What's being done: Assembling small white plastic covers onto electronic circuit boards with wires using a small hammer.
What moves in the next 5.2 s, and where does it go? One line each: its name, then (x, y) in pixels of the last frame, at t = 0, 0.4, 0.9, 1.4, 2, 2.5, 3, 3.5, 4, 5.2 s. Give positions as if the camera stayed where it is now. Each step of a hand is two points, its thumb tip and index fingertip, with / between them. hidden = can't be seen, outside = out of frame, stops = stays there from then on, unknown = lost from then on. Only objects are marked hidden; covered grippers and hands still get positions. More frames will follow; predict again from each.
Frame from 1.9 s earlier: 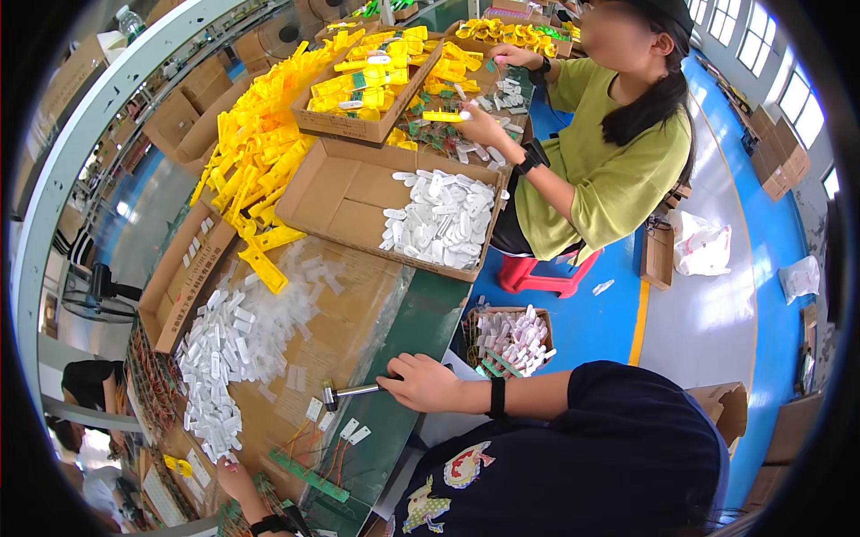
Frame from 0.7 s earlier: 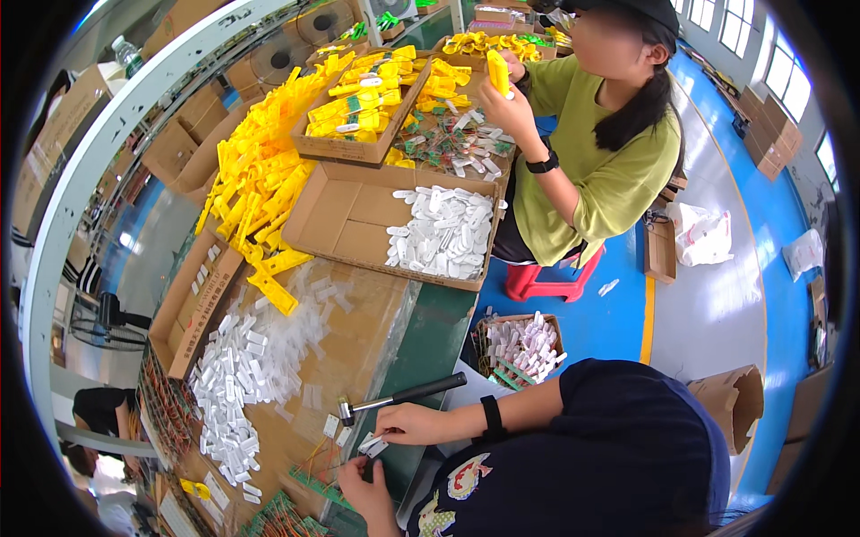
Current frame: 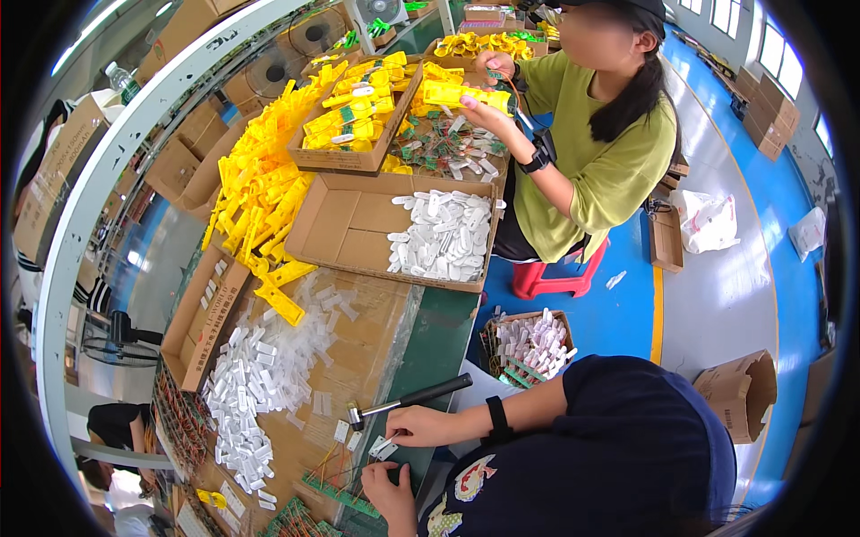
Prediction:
white plastic cover: hidden hidden (387, 451) (395, 456) (387, 457) (384, 463) (383, 462) (374, 469) (394, 475) (394, 470)
left hand: (407, 469)/(392, 470) (403, 467)/(388, 464) (397, 463)/(381, 460) (390, 474)/(380, 472) (381, 467)/(375, 469) (376, 469)/(376, 480) (375, 469)/(374, 481) (384, 481)/(378, 482) (369, 470)/(364, 473) (351, 482)/(358, 484)
right hand: (394, 443)/(394, 437) (394, 441)/(393, 437) (397, 440)/(394, 435) (395, 441)/(394, 436) (391, 442)/(389, 439) (382, 458)/(385, 459) (385, 464)/(382, 462) (382, 463)/(375, 460) (403, 460)/(399, 461) (273, 443)/(267, 435)

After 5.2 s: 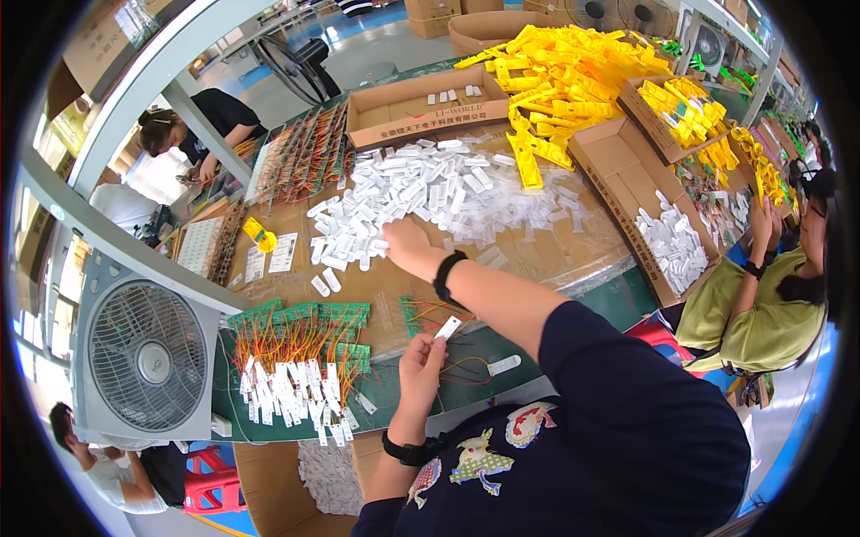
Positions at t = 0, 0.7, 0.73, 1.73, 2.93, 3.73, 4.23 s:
white plastic cover: (380, 244) (466, 322) (463, 324) (486, 343) (494, 339) stops
white plastic cover: hidden hidden hidden hidden (445, 197) (468, 315) (460, 330)
left hand: (440, 340)/(441, 347) (450, 329)/(441, 348) (451, 330)/(441, 348) (454, 325)/(449, 322) (443, 329)/(441, 323) (453, 326)/(442, 331) (451, 327)/(439, 332)
right hand: (383, 248)/(386, 236) (474, 312)/(474, 315) (473, 316)/(473, 318) (490, 342)/(489, 336) (442, 206)/(452, 197) (483, 321)/(480, 308) (469, 328)/(464, 320)

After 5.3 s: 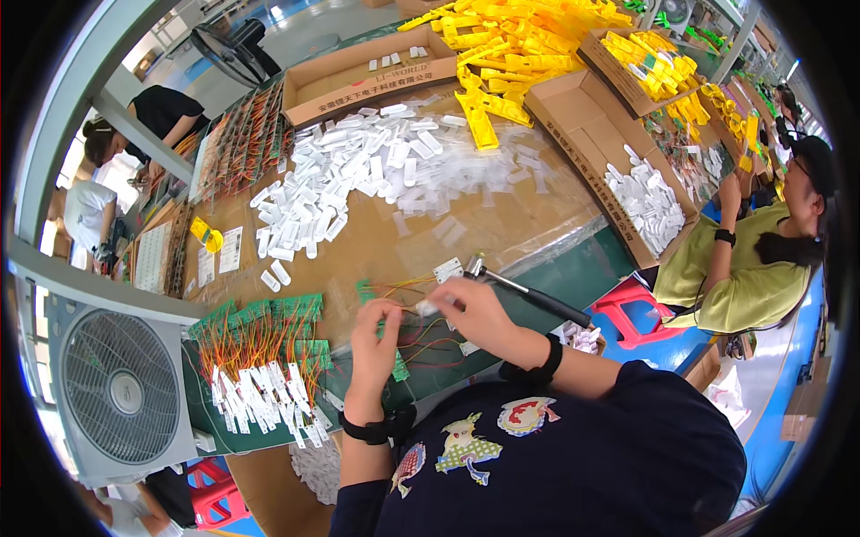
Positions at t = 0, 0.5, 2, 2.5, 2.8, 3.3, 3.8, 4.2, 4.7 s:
green circuit board strip with wires: (380, 329) (380, 329) (391, 352) stops
white plastic cover: (427, 307) hidden (454, 307) stops
white plastic cover: hidden hidden (415, 257) (412, 258) (408, 271) (414, 307) (438, 279) stops
white plastic cover: hidden hidden hidden hidden hidden hidden hidden (438, 138) (420, 268)
left hand: (407, 316)/(404, 317) (427, 290)/(420, 279) (402, 267)/(384, 262) (398, 277)/(377, 261) (407, 283)/(390, 263) (389, 277)/(381, 269) (384, 289)/(399, 275) (396, 278)/(401, 258) (409, 276)/(393, 266)
right hand: (439, 303)/(435, 297) (451, 307)/(443, 301) (430, 244)/(425, 245) (419, 260)/(417, 250) (412, 269)/(411, 261) (419, 299)/(421, 294) (434, 159)/(439, 153) (443, 148)/(443, 139) (433, 274)/(422, 257)

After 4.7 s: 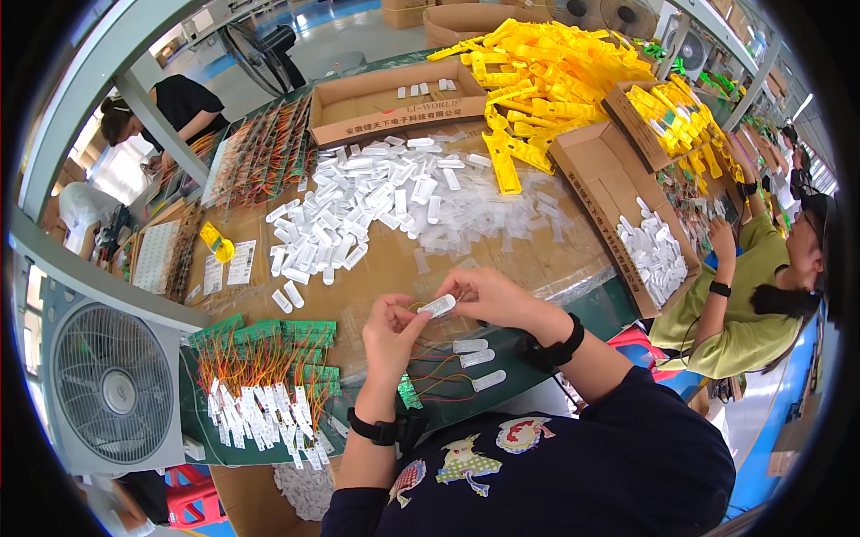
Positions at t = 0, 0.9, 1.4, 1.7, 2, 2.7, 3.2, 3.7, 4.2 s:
green circuit board strip with wires: (406, 388) (405, 382) (399, 370) stops
white plastic cover: (488, 380) (488, 380) (488, 380) (488, 380) (488, 380) (494, 373) (494, 378) (475, 395) (481, 387)
white plastic cover: (438, 306) (444, 322) (440, 291) stops
clear plastic cover: hidden hidden hidden hidden (463, 265) (507, 356) (505, 355) (474, 387) (480, 384)
left hand: (425, 313)/(410, 301) (416, 317)/(411, 307) (414, 306)/(416, 303) (426, 339)/(428, 332) (443, 387)/(446, 381) (479, 398)/(488, 381) (479, 398)/(486, 382) (461, 399)/(465, 383) (468, 400)/(465, 380)
right hand: (450, 314)/(440, 296) (451, 319)/(447, 311) (459, 323)/(457, 320) (462, 315)/(459, 312) (473, 271)/(470, 268) (516, 354)/(525, 344) (515, 359)/(512, 344) (486, 401)/(485, 392) (489, 390)/(487, 380)

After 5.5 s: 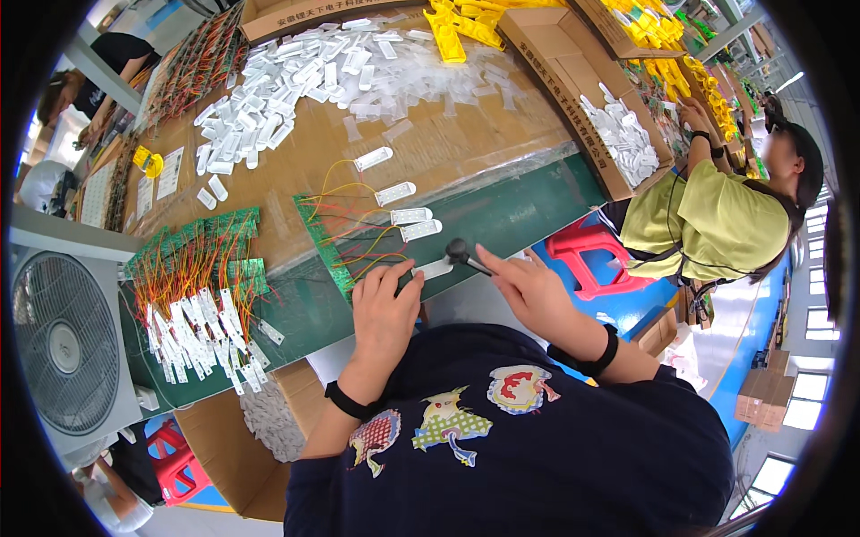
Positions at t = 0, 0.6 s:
small hammer with black handle: (503, 278) (478, 295)
left hand: (416, 293)/(420, 276) (415, 297)/(404, 262)
right hand: (501, 280)/(488, 251) (479, 300)/(458, 272)

